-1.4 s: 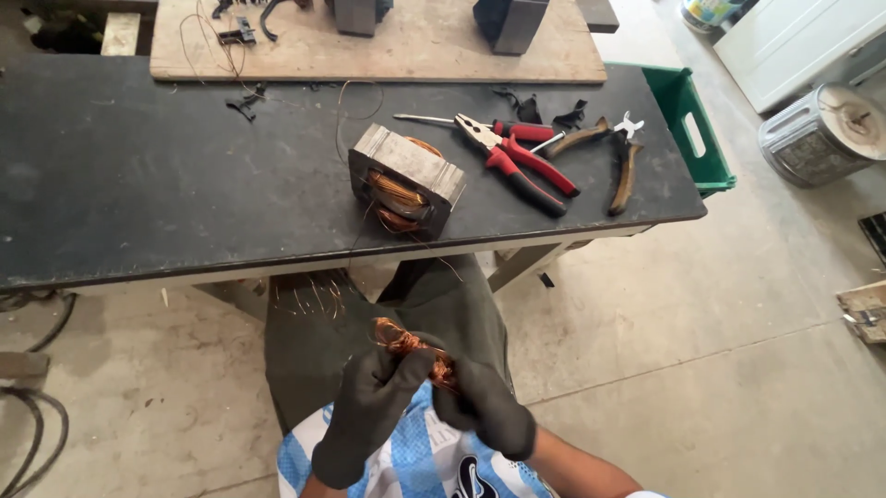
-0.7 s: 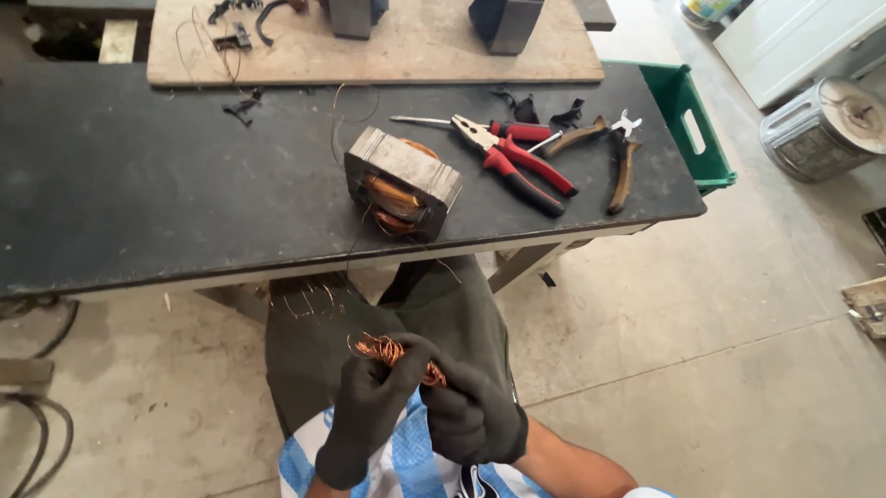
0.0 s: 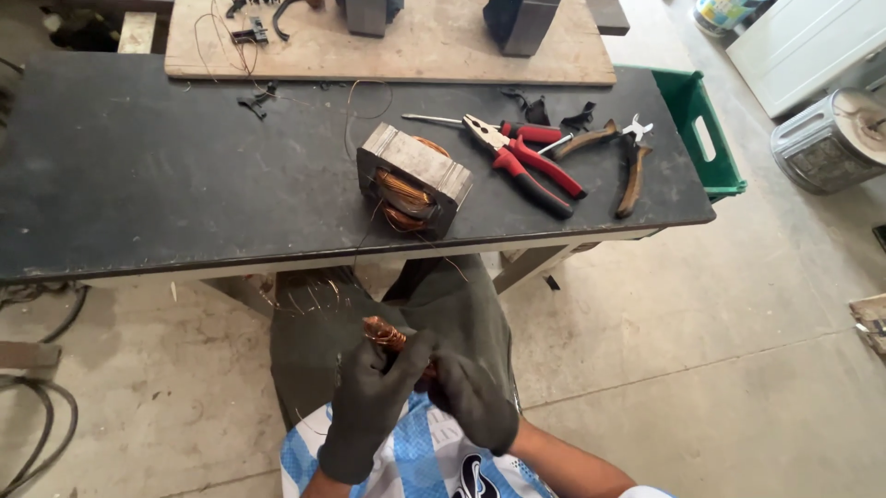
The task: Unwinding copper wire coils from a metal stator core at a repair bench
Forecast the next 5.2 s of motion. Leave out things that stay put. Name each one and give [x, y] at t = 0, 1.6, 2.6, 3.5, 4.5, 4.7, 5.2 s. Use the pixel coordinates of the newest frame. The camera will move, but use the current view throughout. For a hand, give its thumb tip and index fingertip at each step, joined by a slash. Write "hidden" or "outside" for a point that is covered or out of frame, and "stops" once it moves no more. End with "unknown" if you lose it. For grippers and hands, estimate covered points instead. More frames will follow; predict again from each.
copper wire bundle: [399, 343] [382, 341] [377, 338] [427, 381] [439, 337] [448, 402] [454, 453]
left hand: [427, 338]/[428, 356] [410, 332]/[409, 351] [410, 325]/[391, 369] [443, 401]/[411, 406] [429, 399]/[406, 351] [432, 408]/[421, 406] [430, 401]/[426, 401]
right hand: [443, 365]/[428, 391] [425, 364]/[403, 356] [418, 379]/[408, 355] [455, 397]/[439, 326] [459, 360]/[454, 367] [461, 415]/[440, 407] [473, 440]/[441, 436]

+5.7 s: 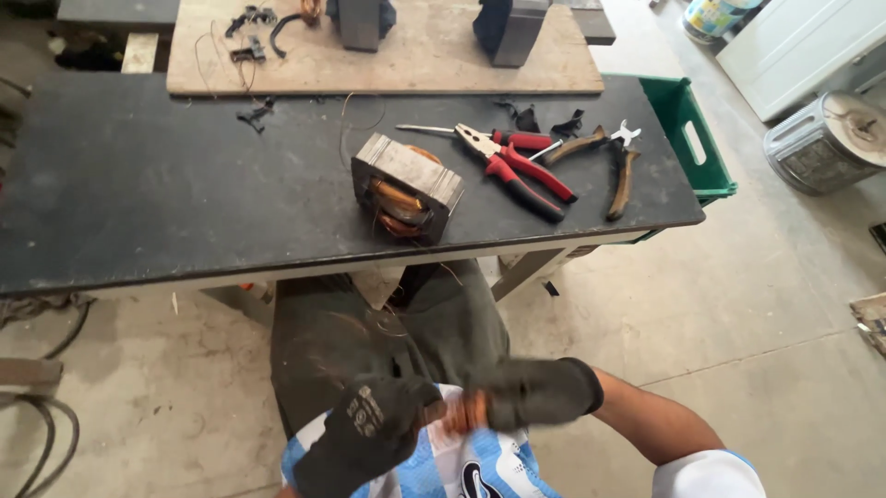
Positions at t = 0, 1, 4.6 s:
copper wire bundle: [468, 411] [463, 437] [531, 295]
right hand: [485, 416]/[478, 424] [485, 436]/[482, 433] [545, 315]/[504, 290]

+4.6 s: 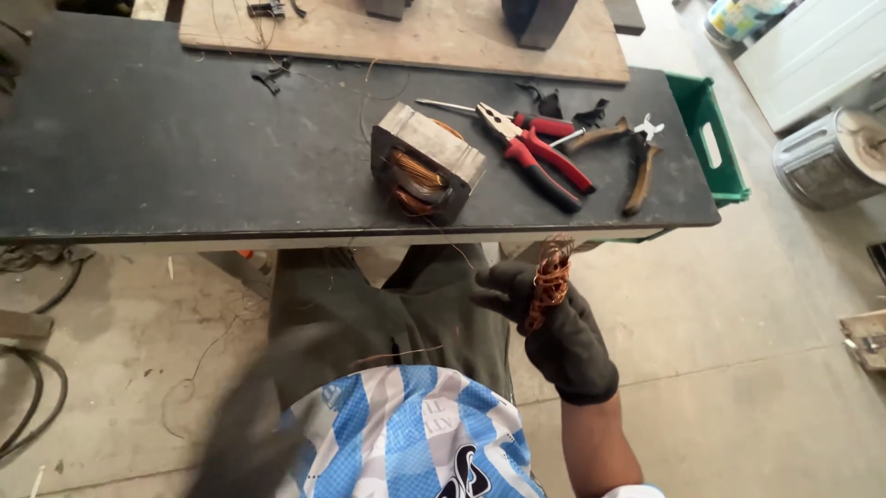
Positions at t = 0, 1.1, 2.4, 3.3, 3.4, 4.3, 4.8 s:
copper wire bundle: [548, 286] [506, 309] [510, 320] [459, 390] [440, 335] [448, 406] [446, 346]
right hand: [562, 307]/[520, 280] [515, 328]/[493, 327] [522, 338]/[488, 330] [479, 393]/[454, 400] [469, 352]/[449, 352] [467, 403]/[475, 404] [482, 367]/[474, 368]

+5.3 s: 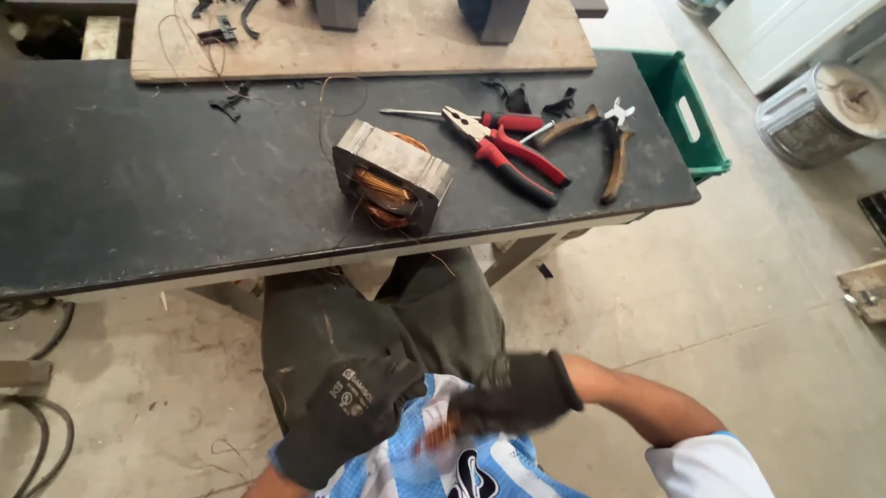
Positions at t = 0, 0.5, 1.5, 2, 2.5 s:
copper wire bundle: [440, 436] [432, 354] [442, 429] [519, 330] [852, 347]
left hand: [402, 393]/[419, 380] [420, 391]/[417, 390] [425, 407]/[428, 400] [414, 389]/[415, 370] [330, 374]/[315, 379]
right hand: [458, 411]/[429, 404] [460, 373]/[446, 360] [467, 427]/[469, 419] [531, 356]/[476, 333] [796, 378]/[813, 375]

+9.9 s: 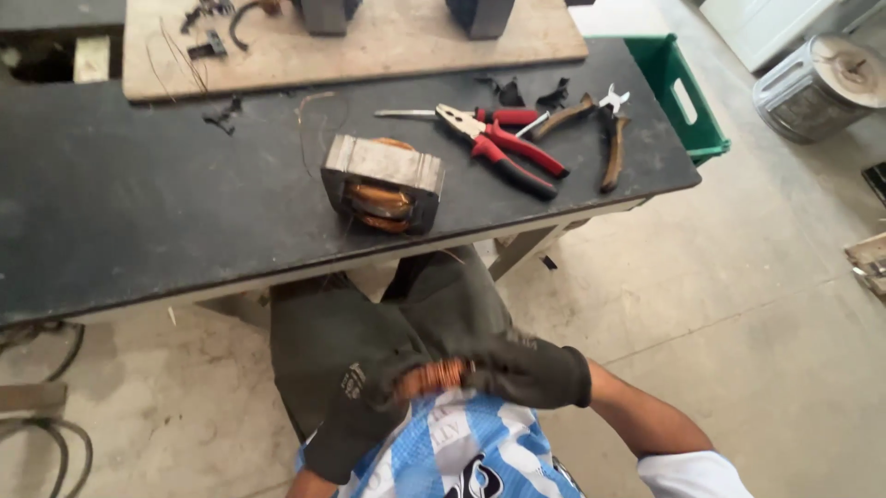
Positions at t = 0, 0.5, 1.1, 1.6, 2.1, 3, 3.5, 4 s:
copper wire bundle: [436, 376] [444, 360] [443, 354] [443, 389] [436, 339] [425, 333] [448, 355] [463, 376]
left hand: [422, 371]/[426, 370] [413, 388]/[414, 384] [424, 385]/[425, 369] [409, 391]/[416, 400] [405, 394]/[417, 387] [415, 383]/[431, 369] [438, 389]/[432, 394] [446, 405]/[450, 386]
right hand: [459, 374]/[445, 369] [470, 371]/[478, 369] [473, 361]/[468, 375] [469, 396]/[460, 385] [466, 369]/[438, 360] [480, 349]/[455, 327] [481, 372]/[475, 364] [495, 367]/[477, 348]

